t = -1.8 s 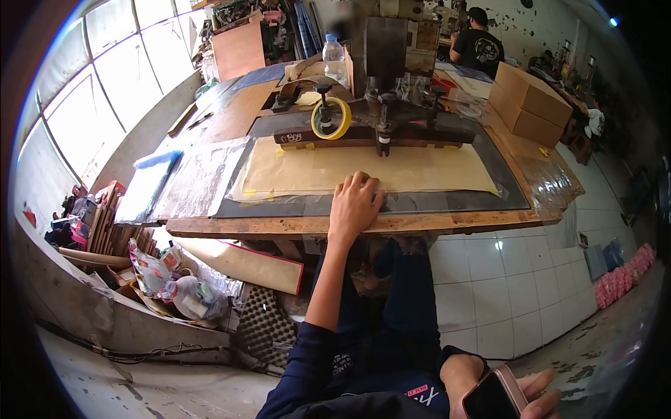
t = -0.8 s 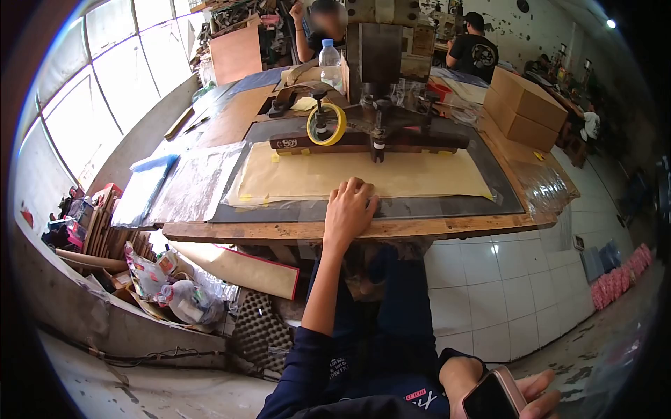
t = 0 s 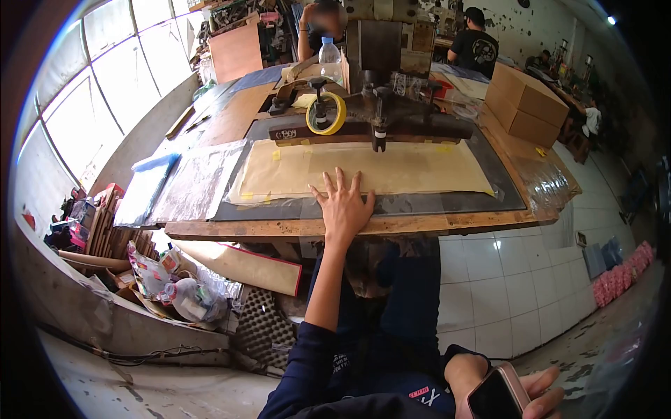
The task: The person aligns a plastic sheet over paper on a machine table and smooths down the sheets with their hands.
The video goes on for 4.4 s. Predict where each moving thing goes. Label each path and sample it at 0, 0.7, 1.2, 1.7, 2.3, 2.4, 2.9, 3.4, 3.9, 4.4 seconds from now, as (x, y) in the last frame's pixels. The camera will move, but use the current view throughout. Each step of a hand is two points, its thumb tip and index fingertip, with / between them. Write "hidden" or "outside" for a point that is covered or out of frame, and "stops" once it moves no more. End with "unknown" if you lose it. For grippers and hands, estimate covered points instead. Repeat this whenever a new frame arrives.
right hand: outside outside (536, 388)/(530, 401) (536, 383)/(528, 394) (537, 384)/(532, 397) (530, 382)/(527, 395) outside outside outside unknown

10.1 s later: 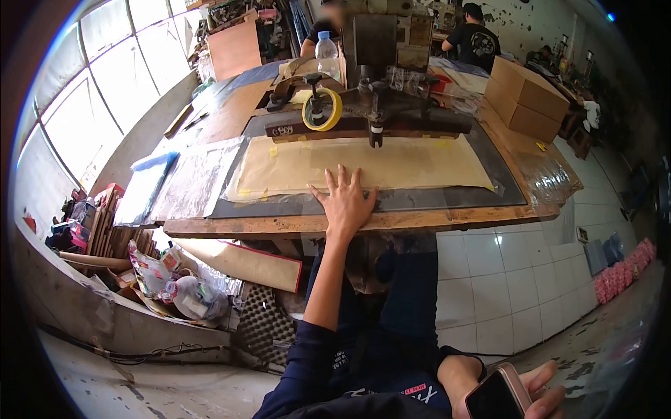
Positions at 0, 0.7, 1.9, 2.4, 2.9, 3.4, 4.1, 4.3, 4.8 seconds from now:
right hand: outside outside outside outside outside outside (519, 394)/(511, 385) (519, 386)/(511, 382) (522, 382)/(511, 387)

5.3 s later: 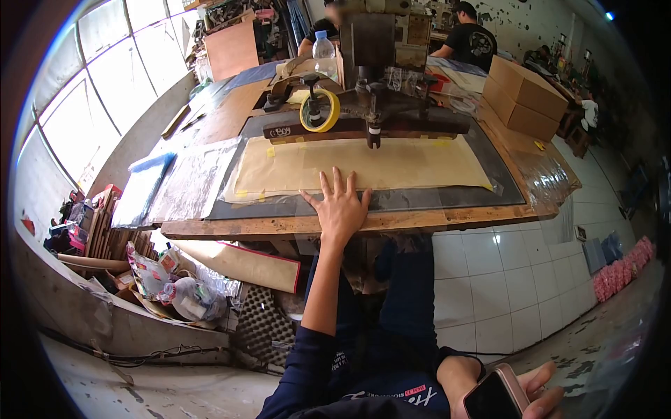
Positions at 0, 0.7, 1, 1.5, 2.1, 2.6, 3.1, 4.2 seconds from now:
right hand: (521, 384)/(510, 388) (516, 380)/(512, 397) (517, 415)/(492, 404) (527, 417)/(510, 399) (519, 374)/(506, 390) (515, 410)/(511, 394) outside outside

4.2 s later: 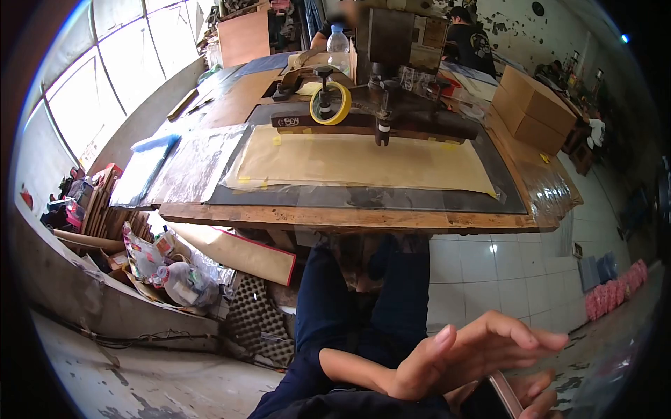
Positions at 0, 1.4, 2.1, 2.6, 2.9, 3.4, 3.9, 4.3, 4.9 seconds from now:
smartphone with pink case: (493, 398) (534, 300) (523, 276) (515, 260) (531, 181) (514, 131) (495, 136) (492, 135) (490, 131)
left hand: (434, 327)/(527, 347) (467, 281)/(484, 267) (460, 271)/(474, 268) (460, 262)/(478, 253) (383, 198)/(396, 185) (317, 191)/(311, 180) (318, 190)/(313, 177) unknown
right hand: outside (516, 359)/(537, 287) (490, 330)/(534, 260) (508, 315)/(528, 244) (558, 191)/(536, 172) (523, 129)/(515, 132) (507, 140)/(504, 137) (503, 134)/(497, 133) (486, 148)/(496, 141)

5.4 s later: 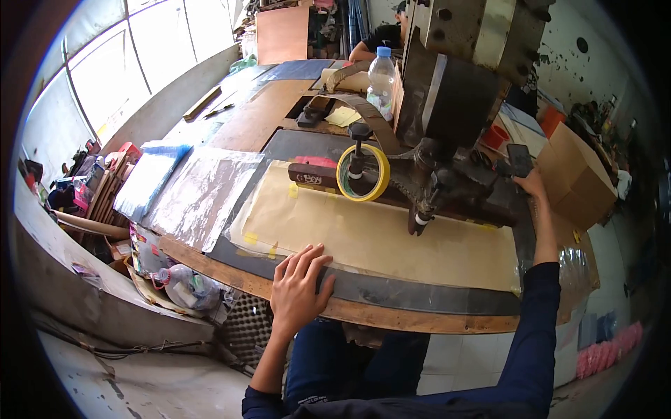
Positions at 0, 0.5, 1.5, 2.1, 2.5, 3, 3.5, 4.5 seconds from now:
smartphone with pink case: (519, 160) (503, 140) (498, 150) stops
clear plastic sheet: (374, 284) (374, 284) (374, 284) (374, 284) (374, 284) (383, 272) (392, 273) (382, 274)
right hand: (511, 180)/(530, 167) (491, 152)/(514, 150) (524, 157)/(532, 150) (427, 306)/(450, 277) (433, 321)/(449, 297) (381, 256)/(397, 226) (410, 258)/(434, 233) (416, 260)/(414, 232)

